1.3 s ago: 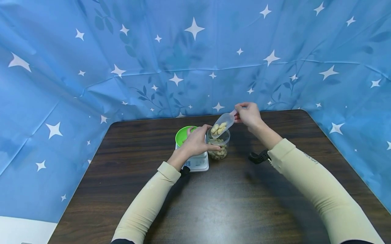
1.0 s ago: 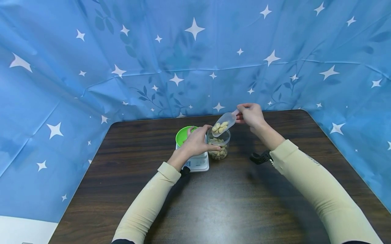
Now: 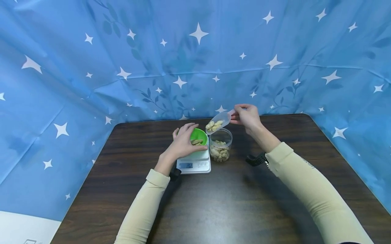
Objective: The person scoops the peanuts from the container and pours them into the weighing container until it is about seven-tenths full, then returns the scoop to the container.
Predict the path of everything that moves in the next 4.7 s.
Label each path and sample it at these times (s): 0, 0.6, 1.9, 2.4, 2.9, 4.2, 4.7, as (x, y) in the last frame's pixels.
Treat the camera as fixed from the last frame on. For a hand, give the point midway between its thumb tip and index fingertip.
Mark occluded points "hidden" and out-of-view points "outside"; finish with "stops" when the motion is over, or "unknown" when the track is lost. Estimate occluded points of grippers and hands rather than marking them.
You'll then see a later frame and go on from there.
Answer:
translucent plastic scoop: (219, 121) (209, 122) (214, 122) (224, 124) (223, 129) (218, 136) (219, 136)
left hand: (206, 136) (194, 138) (193, 140) (200, 135) (215, 136) (222, 139) (222, 139)
right hand: (238, 106) (226, 106) (231, 102) (238, 103) (230, 111) (219, 125) (220, 119)

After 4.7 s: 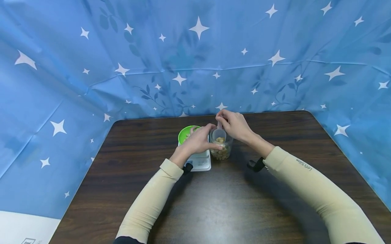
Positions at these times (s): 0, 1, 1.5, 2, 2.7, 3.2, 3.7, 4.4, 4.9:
translucent plastic scoop: (219, 134) (223, 131) (223, 127) (226, 123) (227, 123) (226, 122) (224, 118) (210, 119) (207, 119)
left hand: (223, 137) (222, 137) (222, 137) (222, 137) (222, 137) (221, 135) (204, 133) (193, 137) (193, 138)
right hand: (220, 117) (225, 112) (231, 108) (238, 104) (242, 105) (243, 106) (242, 102) (228, 101) (223, 100)

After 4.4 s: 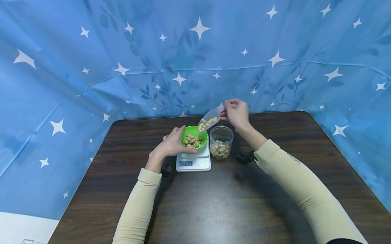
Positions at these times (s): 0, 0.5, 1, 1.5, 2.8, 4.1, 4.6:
translucent plastic scoop: (210, 119) (208, 119) (211, 117) (217, 117) (224, 128) (220, 135) (218, 137)
left hand: (193, 137) (193, 138) (193, 138) (197, 132) (221, 136) stops
right hand: (228, 101) (223, 100) (228, 97) (235, 95) (229, 111) (222, 122) (221, 122)

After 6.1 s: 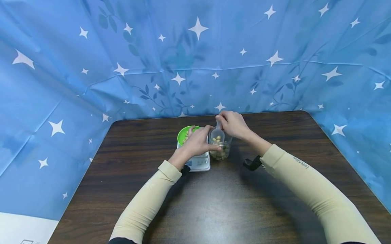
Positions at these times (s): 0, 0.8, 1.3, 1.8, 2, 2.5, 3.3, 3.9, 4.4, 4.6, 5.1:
translucent plastic scoop: (218, 135) (221, 130) (221, 129) (223, 126) (224, 125) (226, 124) (228, 120) (223, 119) (214, 120) (210, 121) (202, 124)
left hand: (221, 138) (220, 138) (220, 138) (220, 138) (220, 138) (220, 138) (218, 136) (204, 135) (194, 136) (192, 138) (192, 139)
right hand: (220, 120) (228, 114) (230, 112) (236, 109) (237, 108) (241, 109) (244, 105) (241, 104) (231, 105) (225, 105) (215, 106)

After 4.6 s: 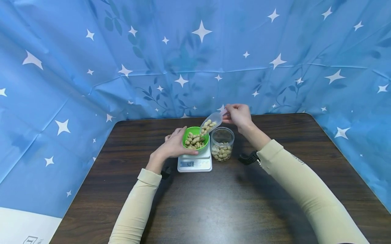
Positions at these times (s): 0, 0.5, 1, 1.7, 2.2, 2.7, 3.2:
translucent plastic scoop: (213, 122) (204, 125) (202, 124) (216, 119) (227, 127) (224, 134) (223, 137)
right hand: (228, 107) (218, 108) (216, 104) (233, 98) (244, 107) (239, 116) (236, 122)

